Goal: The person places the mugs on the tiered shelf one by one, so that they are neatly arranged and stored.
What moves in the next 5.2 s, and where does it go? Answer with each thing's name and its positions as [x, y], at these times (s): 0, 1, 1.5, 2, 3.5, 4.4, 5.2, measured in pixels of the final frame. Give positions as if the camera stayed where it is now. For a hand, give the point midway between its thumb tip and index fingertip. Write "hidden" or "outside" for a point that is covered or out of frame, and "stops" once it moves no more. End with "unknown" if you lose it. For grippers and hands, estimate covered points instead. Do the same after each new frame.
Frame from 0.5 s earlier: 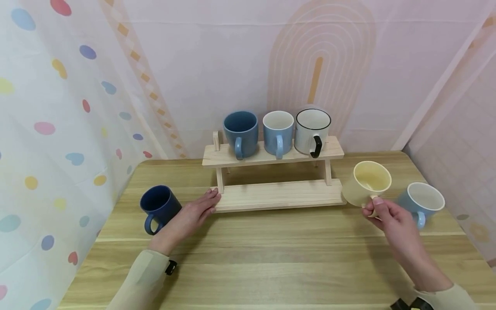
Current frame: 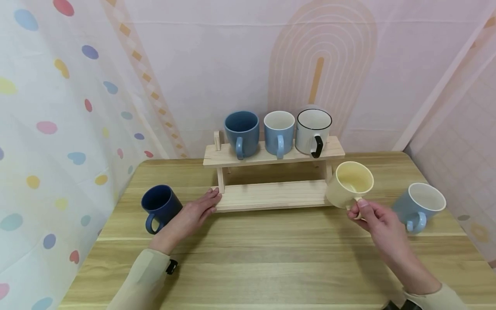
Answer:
pale yellow mug: [350, 185] [318, 186] [306, 184] [302, 182] [299, 179] stops
right hand: [341, 206] [311, 205] [299, 201] [294, 197] [286, 190] [294, 193] [343, 191]

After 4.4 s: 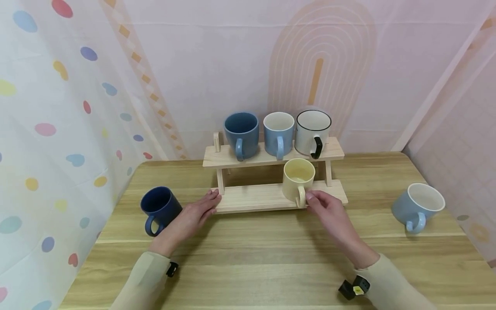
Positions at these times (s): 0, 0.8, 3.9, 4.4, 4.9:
light blue mug with white interior: [419, 206] [419, 206] [408, 201] stops
right hand: [294, 194] [343, 192] [396, 214] [404, 215] [406, 213]

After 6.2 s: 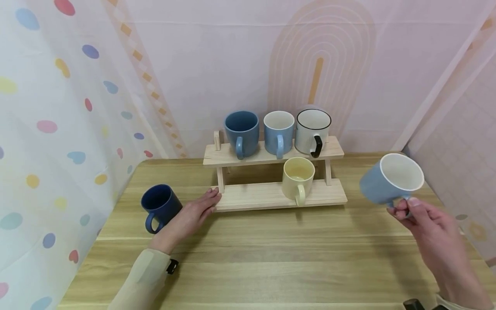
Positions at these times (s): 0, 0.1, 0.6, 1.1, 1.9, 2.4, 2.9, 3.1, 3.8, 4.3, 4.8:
light blue mug with white interior: [391, 180] [389, 179] [368, 177] [347, 176] [313, 179] [296, 179] [278, 179] [273, 180] [266, 179] stops
right hand: [390, 206] [387, 206] [368, 204] [347, 205] [309, 207] [289, 204] [269, 203] [262, 203] [252, 198] [250, 195] [249, 193]

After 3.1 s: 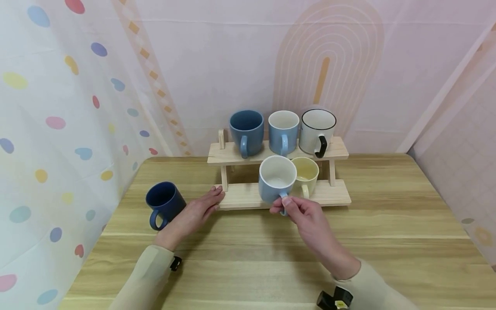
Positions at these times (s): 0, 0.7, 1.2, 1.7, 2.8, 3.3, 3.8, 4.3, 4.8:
right hand: [266, 202] [255, 197] [253, 194] [252, 192] [256, 198] [288, 201] [323, 188] [322, 191] unknown

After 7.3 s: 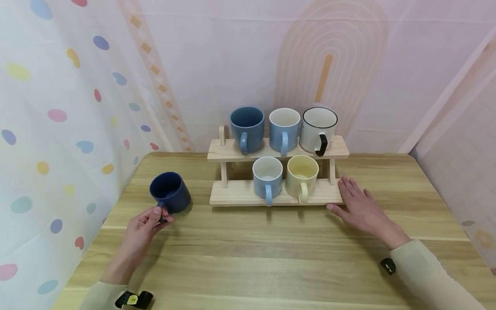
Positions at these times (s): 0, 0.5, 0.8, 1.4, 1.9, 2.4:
navy blue mug: [171, 194] [184, 191] [200, 189] [222, 186] [229, 184] [233, 182]
left hand: [154, 211] [171, 212] [186, 212] [210, 207] [218, 202] [223, 199]

